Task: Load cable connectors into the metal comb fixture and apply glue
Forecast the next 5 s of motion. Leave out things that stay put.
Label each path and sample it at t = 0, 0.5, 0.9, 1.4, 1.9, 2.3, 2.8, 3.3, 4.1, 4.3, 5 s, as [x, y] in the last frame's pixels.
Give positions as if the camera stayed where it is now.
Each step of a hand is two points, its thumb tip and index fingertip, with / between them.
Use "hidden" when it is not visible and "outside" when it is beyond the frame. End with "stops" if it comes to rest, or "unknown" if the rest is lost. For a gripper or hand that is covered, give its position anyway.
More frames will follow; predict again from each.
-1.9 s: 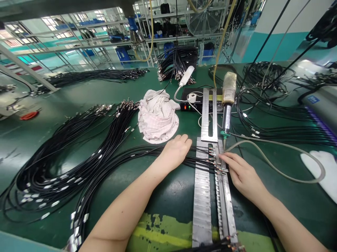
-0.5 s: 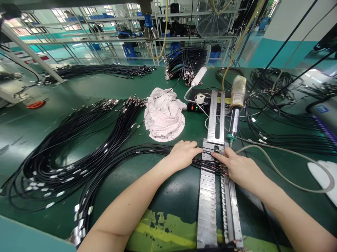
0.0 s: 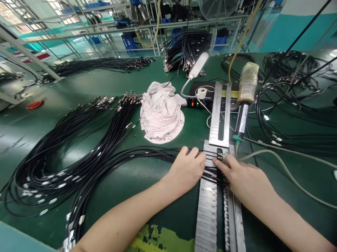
left hand: [202, 162]/[201, 162] [194, 168]/[191, 168] [192, 168]/[193, 166] [196, 167]/[193, 168] [196, 159]/[194, 164] [198, 159]/[197, 161] [203, 166]/[203, 164] [197, 168]/[194, 171] [195, 162]/[192, 168] [196, 161]/[193, 167] [197, 159]/[196, 166]
right hand: [234, 171]/[215, 159] [242, 179]/[222, 166] [242, 183]/[227, 183] [239, 176]/[227, 173] [245, 174]/[231, 170] [232, 172]/[219, 162] [227, 172]/[213, 163] [244, 174]/[230, 171] [243, 179]/[232, 177] [244, 178]/[232, 178] [237, 173]/[223, 165]

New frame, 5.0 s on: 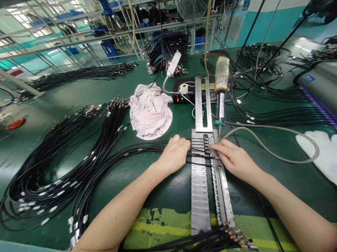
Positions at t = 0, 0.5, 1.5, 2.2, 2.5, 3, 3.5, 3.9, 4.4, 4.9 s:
left hand: [186, 146]/[186, 152] [187, 149]/[190, 149] [185, 154]/[186, 155] [186, 155]/[184, 158] [183, 154]/[184, 156] [177, 149]/[181, 152] [177, 153]/[181, 155] [178, 155]/[193, 153] [187, 158]/[193, 155] [186, 162]/[185, 163]
right hand: [220, 150]/[209, 147] [215, 154]/[201, 151] [221, 153]/[208, 151] [221, 146]/[212, 145] [226, 159]/[217, 157] [226, 158]/[215, 155] [225, 158]/[212, 158] [221, 158]/[205, 152] [213, 159]/[203, 156] [228, 161]/[214, 154]

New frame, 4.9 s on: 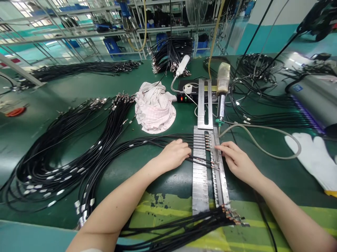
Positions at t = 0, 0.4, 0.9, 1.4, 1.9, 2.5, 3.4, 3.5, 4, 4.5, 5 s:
left hand: [188, 154]/[187, 155] [185, 146]/[185, 151] [186, 148]/[186, 152] [185, 152]/[195, 151] [191, 160]/[189, 157] [185, 148]/[185, 154] [185, 150]/[185, 153] [185, 150]/[186, 153] [186, 153]/[195, 150] [190, 154]/[193, 153] [205, 161]/[208, 161]
right hand: [226, 154]/[215, 148] [226, 154]/[215, 148] [224, 153]/[211, 149] [217, 155]/[206, 153] [225, 153]/[213, 151] [231, 154]/[220, 152] [231, 156]/[219, 154] [229, 156]/[218, 155] [219, 158]/[202, 157] [217, 158]/[202, 157] [227, 152]/[216, 148]

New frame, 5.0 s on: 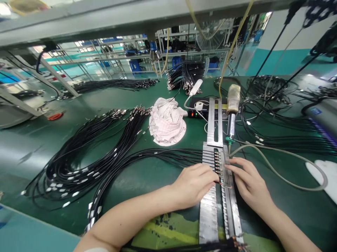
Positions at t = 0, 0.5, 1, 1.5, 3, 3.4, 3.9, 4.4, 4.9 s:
black cable with metal connector: hidden hidden hidden hidden hidden outside [137, 241] [143, 211] [145, 204]
left hand: [214, 180]/[217, 180] [212, 176]/[209, 180] [213, 176]/[212, 180] [205, 180]/[205, 179] [202, 213]/[205, 199] outside/[200, 248] [202, 206]/[196, 202] [199, 179]/[198, 183] [200, 177]/[197, 183]
right hand: [237, 173]/[226, 167] [236, 175]/[225, 171] [230, 179]/[217, 175] [226, 184]/[214, 181] [238, 184]/[223, 175] [249, 187]/[236, 182] [252, 185]/[240, 181] [249, 185]/[236, 182] [248, 185]/[235, 182]

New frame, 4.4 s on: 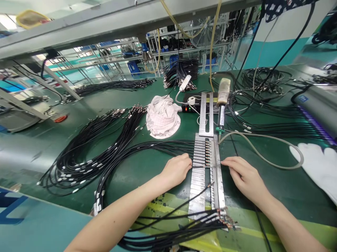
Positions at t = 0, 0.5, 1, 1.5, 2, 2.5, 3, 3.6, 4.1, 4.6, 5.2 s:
black cable with metal connector: [140, 192] [142, 186] [142, 182] [142, 183] [142, 183] [140, 189] [141, 191] hidden hidden hidden hidden
black cable with metal connector: [147, 225] [147, 225] [147, 225] [147, 225] [147, 225] [147, 225] [141, 222] [142, 189] stops
left hand: [190, 165]/[190, 169] [191, 163]/[189, 169] [190, 164]/[191, 166] [189, 165]/[191, 167] [189, 166]/[194, 166] [192, 172]/[193, 172] [189, 195]/[187, 198] [183, 167]/[184, 170] [186, 165]/[183, 175] [187, 164]/[184, 172] [186, 166]/[191, 167]
right hand: [232, 166]/[222, 164] [232, 167]/[221, 165] [227, 167]/[215, 166] [223, 168]/[209, 164] [214, 170]/[203, 167] [213, 169]/[202, 167] [233, 171]/[219, 165] [234, 171]/[222, 167] [233, 170]/[221, 166] [231, 171]/[217, 167] [213, 171]/[202, 171]

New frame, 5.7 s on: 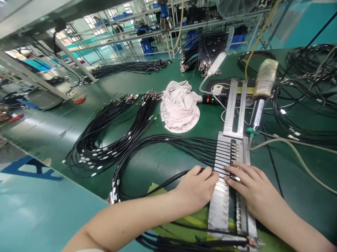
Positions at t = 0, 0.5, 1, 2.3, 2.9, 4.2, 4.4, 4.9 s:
black cable with metal connector: [164, 221] [154, 222] [155, 196] stops
left hand: [213, 184]/[213, 181] [208, 237]/[204, 228] [200, 177]/[200, 181] [204, 179]/[205, 187] [200, 176]/[206, 183] [204, 194]/[210, 188] [213, 243]/[206, 233] [197, 232]/[208, 222]
right hand: [244, 186]/[225, 181] [266, 193]/[248, 181] [271, 192]/[255, 182] [259, 192]/[241, 185] [256, 192]/[240, 187] [249, 190]/[229, 185] [263, 190]/[244, 182] [269, 197]/[250, 188]

